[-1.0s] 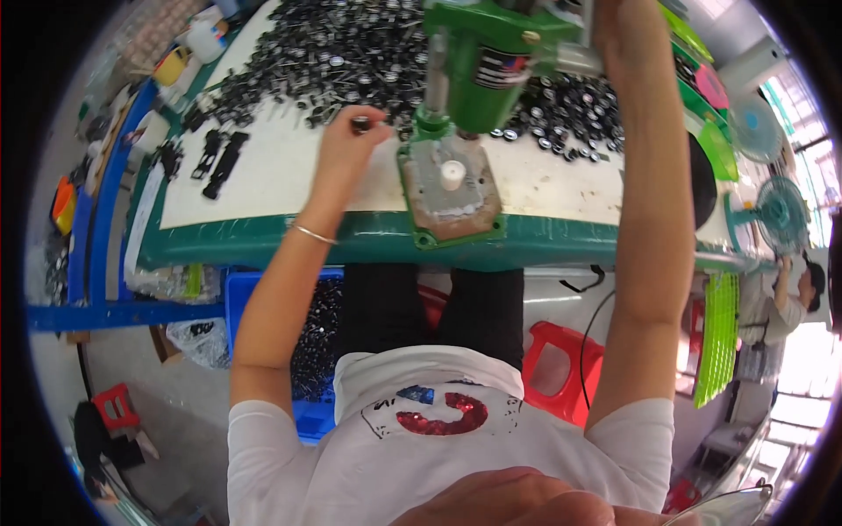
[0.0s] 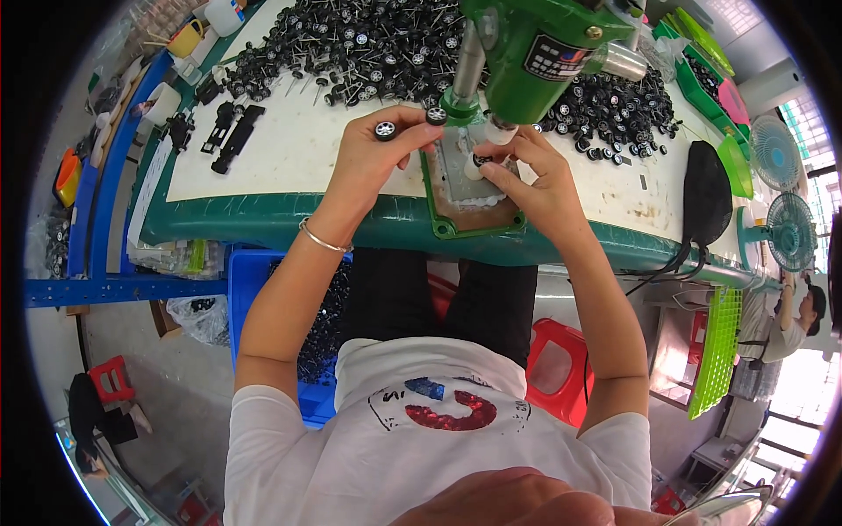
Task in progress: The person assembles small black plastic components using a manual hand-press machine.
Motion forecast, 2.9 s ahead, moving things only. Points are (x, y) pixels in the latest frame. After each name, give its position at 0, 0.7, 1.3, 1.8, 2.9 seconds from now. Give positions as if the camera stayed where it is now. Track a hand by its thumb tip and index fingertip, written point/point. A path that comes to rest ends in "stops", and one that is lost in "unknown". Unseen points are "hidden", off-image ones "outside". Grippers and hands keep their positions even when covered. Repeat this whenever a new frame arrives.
black toy wheel with axle: (384, 130) (440, 144) (439, 140) (439, 144) (376, 102)
black toy wheel with axle: (435, 116) (492, 140) hidden hidden hidden
metal hand-press lever: (634, 29) (634, 29) (633, 32) (661, 40) outside
left hand: (431, 130)/(434, 124) (488, 152)/(487, 143) (485, 149)/(483, 142) (483, 154)/(483, 145) (400, 113)/(399, 103)
right hand: (489, 171)/(483, 150) (579, 96)/(569, 78) unknown

